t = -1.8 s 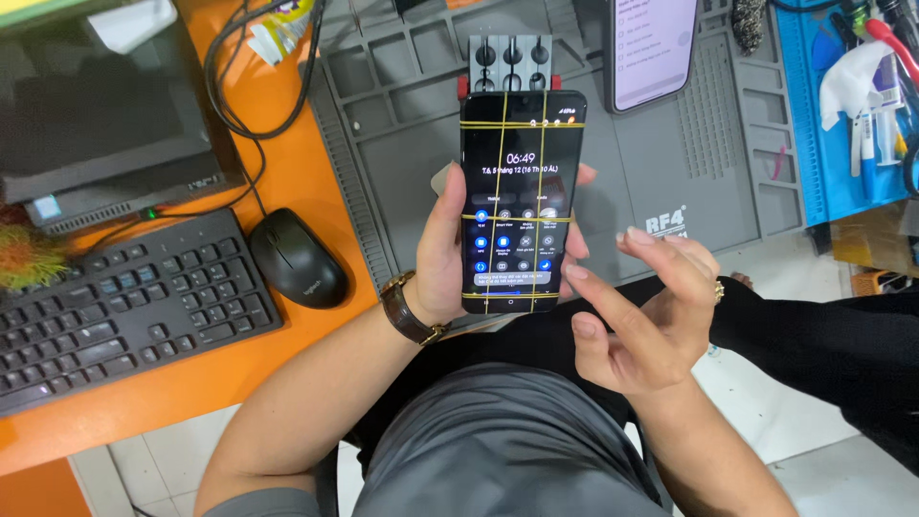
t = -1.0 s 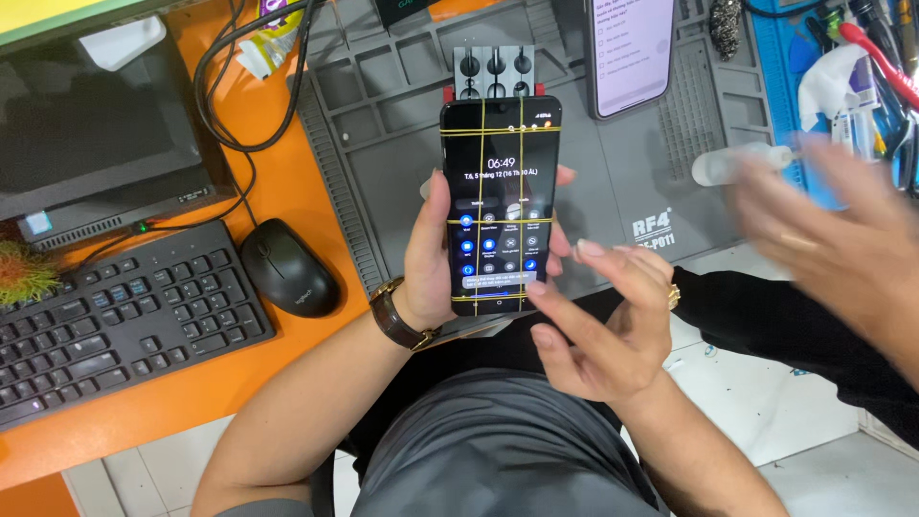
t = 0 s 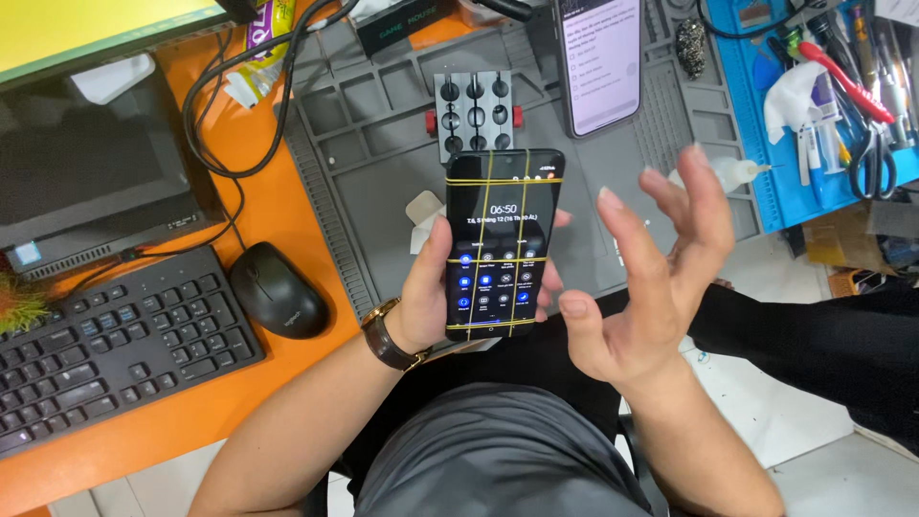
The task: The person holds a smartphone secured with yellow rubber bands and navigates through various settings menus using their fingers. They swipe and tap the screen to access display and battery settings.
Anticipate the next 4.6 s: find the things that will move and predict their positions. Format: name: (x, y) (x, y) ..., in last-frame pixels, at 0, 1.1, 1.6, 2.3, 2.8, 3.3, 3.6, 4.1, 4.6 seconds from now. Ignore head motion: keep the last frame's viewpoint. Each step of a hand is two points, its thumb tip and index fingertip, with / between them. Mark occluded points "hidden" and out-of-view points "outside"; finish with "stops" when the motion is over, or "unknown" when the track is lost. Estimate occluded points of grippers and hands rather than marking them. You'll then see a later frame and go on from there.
black smartphone with yellow rubber bands: (500, 246) (513, 260) (505, 248) (511, 245) (500, 237) (498, 240) (503, 244) (499, 240) (486, 234)
left hand: (441, 220)/(561, 220) (456, 238)/(534, 235) (449, 222)/(542, 253) (454, 223)/(543, 247) (443, 204)/(526, 212) (437, 210)/(560, 213) (443, 221)/(555, 235) (438, 212)/(553, 203) (418, 204)/(548, 204)
right hand: (583, 296)/(604, 199) (542, 291)/(592, 205) (554, 287)/(582, 207) (539, 331)/(526, 231) (525, 360)/(502, 278) (543, 313)/(582, 216) (544, 309)/(569, 214) (550, 328)/(551, 250) (542, 353)/(524, 296)

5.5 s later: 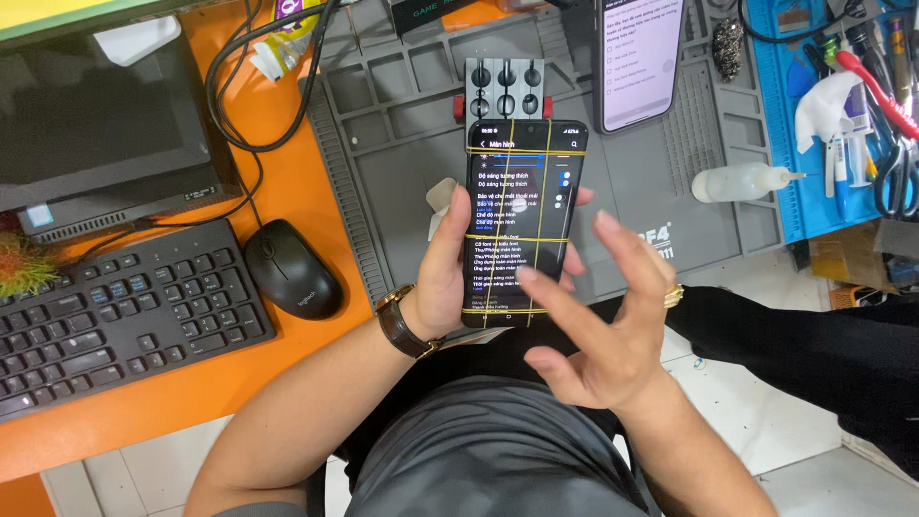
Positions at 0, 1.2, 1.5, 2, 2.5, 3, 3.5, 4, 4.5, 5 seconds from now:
black smartphone with yellow rubber bands: (520, 224) (524, 224) (524, 225) (524, 221) (523, 222) (512, 222) (518, 222) (522, 226) (533, 242) (534, 241)
left hand: (456, 192)/(583, 199) (464, 190)/(577, 187) (467, 191)/(573, 212) (465, 190)/(570, 209) (462, 188)/(586, 197) (452, 187)/(575, 195) (457, 186)/(569, 180) (462, 193)/(576, 191) (480, 220)/(552, 224) (477, 218)/(561, 234)
right hand: (541, 361)/(528, 273) (541, 358)/(523, 268) (544, 344)/(529, 260) (543, 347)/(540, 260) (574, 363)/(543, 303) (594, 340)/(578, 254) (533, 333)/(517, 295) (540, 333)/(521, 298) (529, 339)/(554, 238) (531, 329)/(557, 226)

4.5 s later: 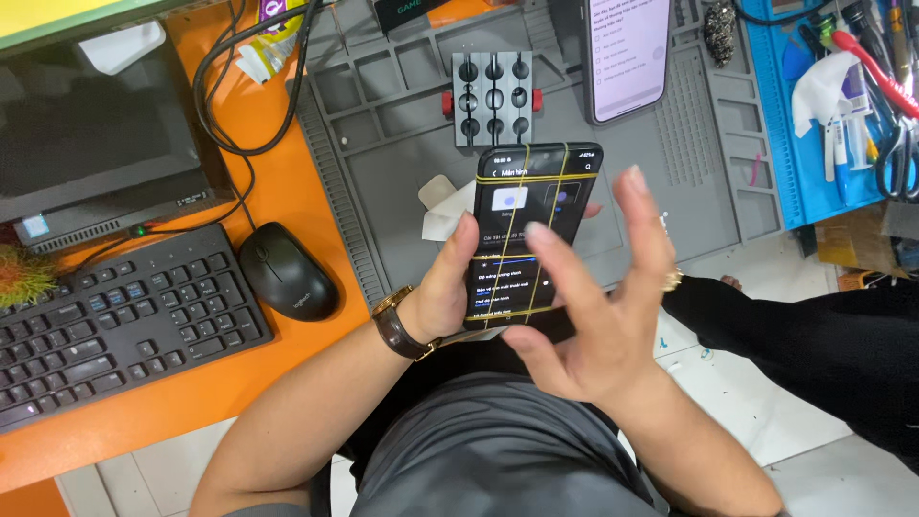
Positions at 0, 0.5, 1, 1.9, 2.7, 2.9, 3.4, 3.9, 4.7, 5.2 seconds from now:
black smartphone with yellow rubber bands: (524, 237) (525, 236) (518, 229) (524, 239) (510, 221) stops
left hand: (470, 216)/(543, 218) (466, 215)/(552, 227) (456, 201)/(570, 192) (465, 214)/(591, 214) (445, 193)/(571, 191) (446, 187)/(575, 187) (439, 187)/(571, 184) (440, 186)/(572, 185) (452, 187)/(543, 204) (445, 183)/(575, 187)
right hand: (518, 335)/(541, 232) (520, 325)/(544, 220) (563, 311)/(576, 232) (569, 326)/(561, 242) (567, 335)/(545, 274) (569, 306)/(556, 265) (540, 388)/(509, 298) (544, 365)/(525, 305) (505, 391)/(484, 298) (539, 367)/(525, 291)

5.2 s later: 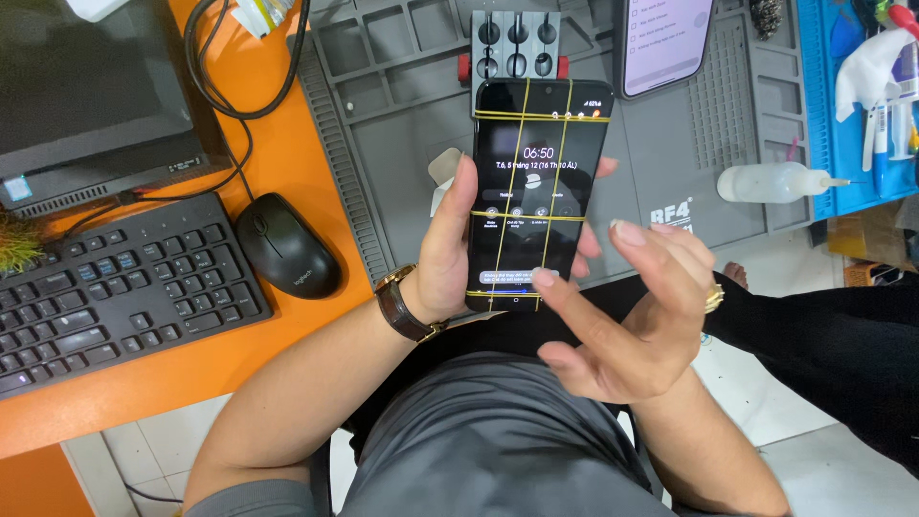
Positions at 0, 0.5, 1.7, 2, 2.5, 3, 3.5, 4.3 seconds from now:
left hand: (462, 158)/(602, 168) (463, 159)/(604, 170) (481, 163)/(574, 195) (470, 156)/(614, 166) (476, 166)/(576, 218) (479, 163)/(575, 196) (471, 158)/(607, 166) (481, 158)/(614, 175)
right hand: (556, 361)/(542, 279) (549, 391)/(521, 271) (585, 339)/(586, 251) (605, 307)/(603, 247) (556, 360)/(537, 254) (574, 346)/(563, 219) (587, 367)/(575, 232) (600, 307)/(609, 215)

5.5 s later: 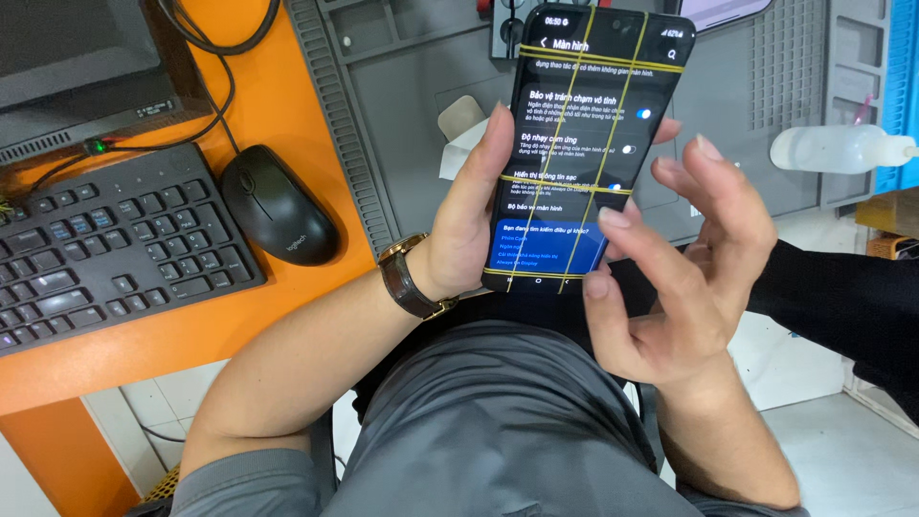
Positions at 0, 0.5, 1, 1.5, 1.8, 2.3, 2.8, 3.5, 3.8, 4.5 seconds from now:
black smartphone with yellow rubber bands: (579, 152) (577, 153) (577, 155) (579, 156) (580, 156) (578, 156) (572, 164) (530, 172) (474, 154) (507, 156)
left hand: (503, 114)/(608, 132) (504, 116)/(611, 140) (502, 114)/(618, 176) (504, 117)/(622, 177) (511, 116)/(614, 141) (505, 112)/(614, 141) (503, 116)/(604, 131) (479, 128)/(566, 145) (420, 106)/(530, 157) (463, 98)/(558, 148)
right hand: (611, 267)/(613, 215) (609, 270)/(607, 225) (586, 292)/(557, 251) (585, 289)/(562, 239) (600, 275)/(589, 212) (594, 275)/(572, 217) (591, 275)/(577, 215) (587, 237)/(679, 126) (624, 269)/(694, 130) (669, 319)/(755, 182)

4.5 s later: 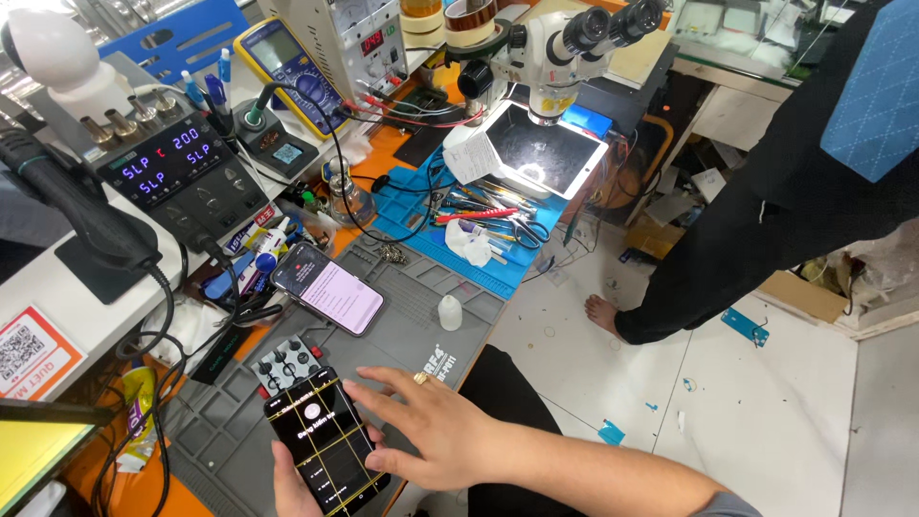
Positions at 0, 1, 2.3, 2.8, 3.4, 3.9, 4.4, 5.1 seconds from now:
black smartphone with yellow rubber bands: (329, 445) (316, 449) (279, 458) (298, 430) (287, 447) (266, 436) (274, 442) (294, 439)
left hand: (277, 441)/(359, 416) (256, 444)/(339, 397) (209, 462)/(319, 427) (233, 439)/(322, 377) (229, 454)/(315, 391) (204, 463)/(297, 378) (214, 464)/(300, 385) (236, 456)/(309, 391)
right hand: (370, 455)/(348, 382) (508, 383)/(511, 347) (439, 390)/(427, 371) (452, 448)/(481, 444) (448, 425)/(458, 407) (465, 480)/(435, 441) (322, 475)/(311, 463) (323, 487)/(293, 458)

